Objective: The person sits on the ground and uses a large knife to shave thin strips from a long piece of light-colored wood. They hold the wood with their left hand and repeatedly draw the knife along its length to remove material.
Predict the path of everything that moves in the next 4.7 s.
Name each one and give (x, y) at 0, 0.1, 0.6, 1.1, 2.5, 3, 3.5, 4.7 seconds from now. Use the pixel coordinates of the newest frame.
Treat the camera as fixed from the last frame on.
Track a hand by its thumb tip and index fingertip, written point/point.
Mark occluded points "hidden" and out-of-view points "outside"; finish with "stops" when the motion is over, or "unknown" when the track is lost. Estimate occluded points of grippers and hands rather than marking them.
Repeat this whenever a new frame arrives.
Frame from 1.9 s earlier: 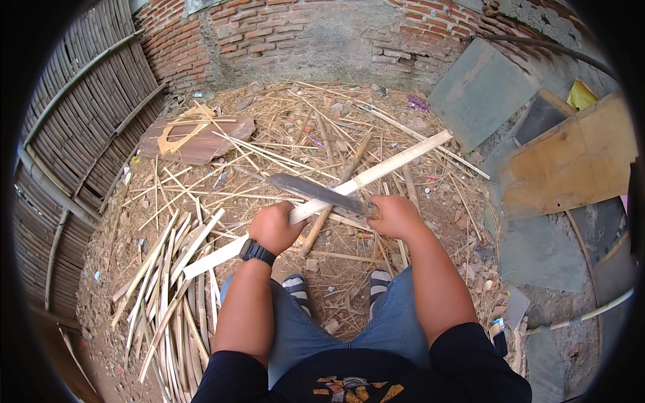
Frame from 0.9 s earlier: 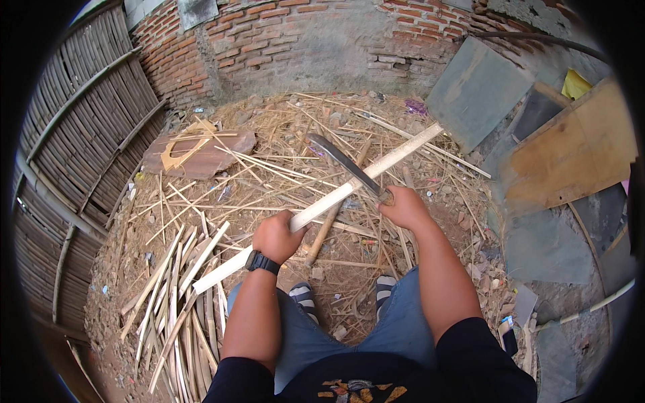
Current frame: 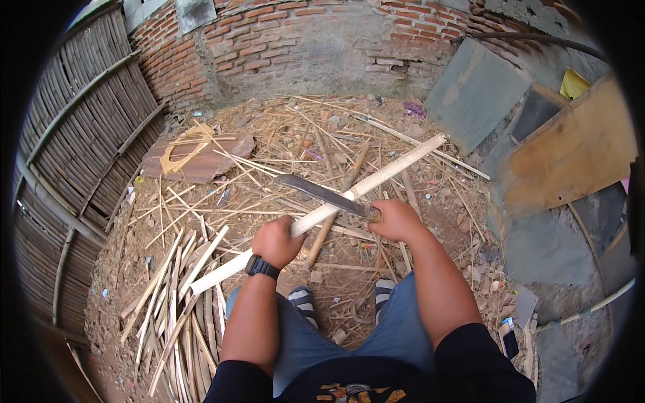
long pale bamboo strip: (319, 215) (319, 212) (318, 215) (317, 221) (316, 231) (315, 235) (315, 238) (313, 207)
large machete knife: (329, 196) (340, 184) (336, 186) (331, 200) (321, 219) (316, 222) (315, 226) (336, 188)
left hand: (309, 232)/(291, 231) (309, 232)/(291, 230) (306, 233)/(290, 231) (308, 238)/(291, 233) (312, 245)/(294, 239) (312, 246)/(294, 242) (313, 250)/(294, 244) (293, 230)/(281, 226)
right hand: (370, 226)/(373, 210) (372, 220)/(376, 205) (371, 221)/(376, 206) (365, 231)/(369, 214) (356, 244)/(358, 226) (353, 247)/(359, 232) (351, 251)/(357, 235) (372, 222)/(374, 207)

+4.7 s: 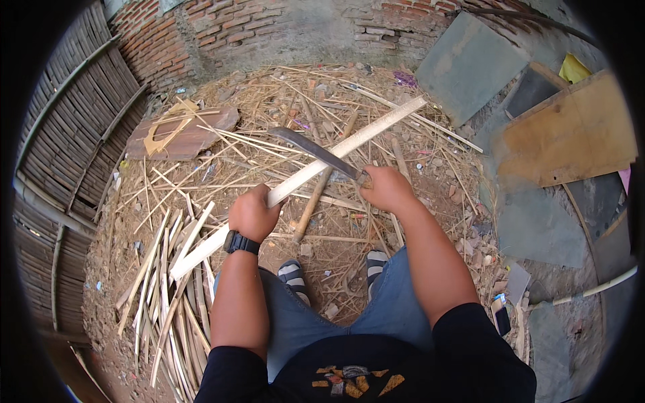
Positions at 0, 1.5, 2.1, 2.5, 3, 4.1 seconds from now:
long pale bamboo strip: (300, 177) (300, 170) (298, 178) (288, 191) (281, 202) (284, 190)
large machete knife: (324, 156) (359, 126) (385, 127) (390, 123) (380, 129) (342, 149)
left hand: (279, 202)/(267, 198) (287, 197)/(267, 195) (323, 173)/(307, 166) (311, 174)/(307, 172) (304, 186)/(301, 181) (301, 188)/(288, 184)
right hand: (363, 192)/(365, 176) (382, 176)/(389, 164) (397, 179)/(401, 168) (394, 176)/(401, 168) (387, 178)/(393, 167) (369, 188)/(378, 170)

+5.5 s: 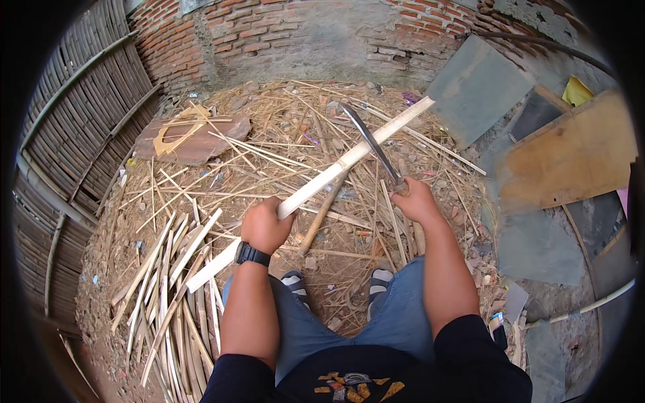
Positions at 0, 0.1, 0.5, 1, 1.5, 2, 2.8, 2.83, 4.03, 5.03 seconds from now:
long pale bamboo strip: (312, 187) (315, 191) (317, 190) (314, 182) (313, 183) (316, 188) (317, 194) (317, 194) (318, 201) (319, 205)
large machete knife: (375, 146) (343, 172) (382, 142) (374, 145) (373, 144) (390, 137) (325, 197) (326, 196) (325, 194) (345, 182)
left hand: (296, 212)/(280, 211) (300, 213)/(284, 213) (300, 214)/(284, 212) (296, 210)/(278, 212) (296, 210)/(280, 209) (298, 212)/(282, 211) (302, 216)/(285, 213) (301, 215)/(285, 213) (305, 220)/(287, 218) (307, 223)/(288, 221)
right hand: (392, 196)/(398, 181) (377, 212)/(380, 195) (391, 190)/(400, 181) (387, 197)/(391, 185) (383, 196)/(389, 185) (392, 188)/(399, 179) (367, 228)/(369, 211) (368, 224)/(370, 207) (367, 223)/(368, 207) (374, 219)/(377, 201)

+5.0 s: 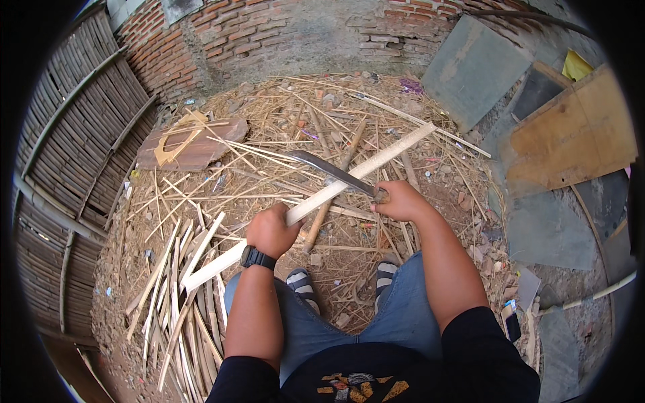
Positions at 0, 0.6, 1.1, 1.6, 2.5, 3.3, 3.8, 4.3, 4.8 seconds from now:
long pale bamboo strip: (314, 201) (316, 208) (313, 200) (310, 196) (314, 194) (317, 201) (315, 204) (315, 217) (316, 217)
large machete knife: (341, 175) (338, 182) (327, 178) (318, 186) (366, 144) (343, 168) (344, 170) (336, 192) (331, 194)
left hand: (304, 221)/(285, 220) (307, 224)/(290, 222) (302, 220)/(283, 220) (298, 216)/(281, 217) (300, 217)/(283, 216) (305, 220)/(287, 218) (304, 221)/(286, 219) (309, 233)/(290, 226) (312, 231)/(291, 227)
right hand: (373, 211)/(376, 193) (372, 214)/(372, 193) (371, 208)/(373, 192) (365, 212)/(366, 197) (383, 190)/(390, 177) (375, 204)/(379, 188) (374, 206)/(380, 187) (368, 218)/(371, 202) (365, 220)/(369, 206)

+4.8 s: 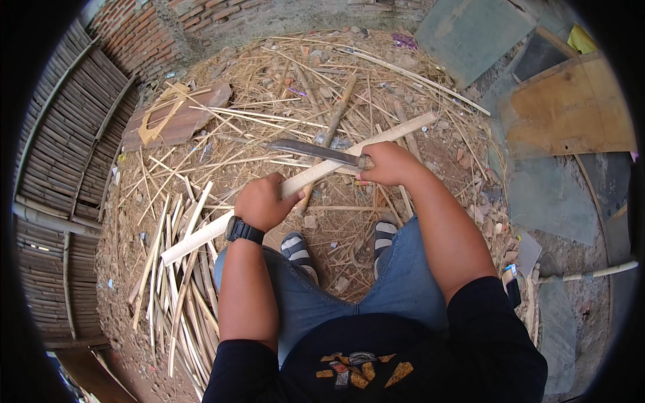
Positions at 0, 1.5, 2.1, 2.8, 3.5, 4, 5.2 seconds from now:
long pale bamboo strip: (305, 178) (307, 190) (300, 160) (303, 149) (301, 152) (297, 146) (297, 161)
large machete knife: (321, 152) (312, 171) (328, 142) (328, 122) (332, 114) (296, 131) (299, 157)
left hand: (302, 194)/(279, 191) (310, 202)/(288, 193) (297, 187)/(272, 189) (282, 179)/(271, 176) (282, 179)/(272, 176) (290, 168)/(268, 174) (285, 183)/(266, 185)
right hand: (360, 179)/(363, 163) (352, 192)/(357, 174) (378, 166)/(384, 148) (368, 158)/(372, 144) (366, 157)/(373, 139) (351, 170)/(349, 144) (360, 171)/(356, 151)

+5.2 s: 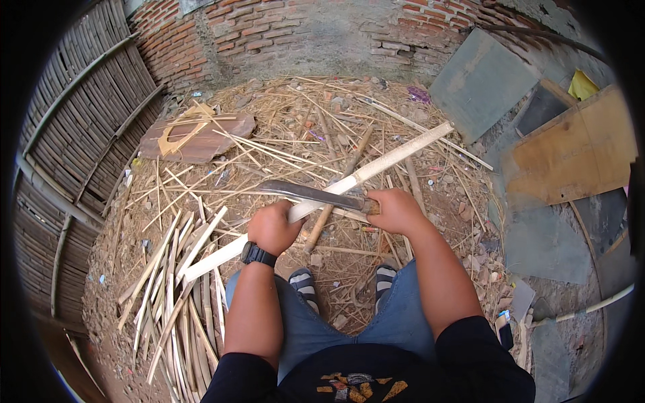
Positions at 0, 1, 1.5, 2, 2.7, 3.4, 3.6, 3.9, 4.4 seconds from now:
long pale bamboo strip: (319, 199) (322, 198) (322, 201) (320, 203) (318, 212) (318, 214) stops
large machete knife: (321, 196) (371, 147) (340, 173) (338, 177) (334, 187) (330, 191) (330, 192) (331, 192) hidden
left hand: (306, 218)/(287, 217) (307, 217)/(289, 216) (308, 219)/(290, 218) (308, 220)/(290, 219) (313, 226)/(294, 222) stops
right hand: (373, 215)/(371, 197) (392, 189)/(400, 174) (375, 206)/(381, 187) (375, 208)/(378, 190) (371, 216)/(377, 203) stops

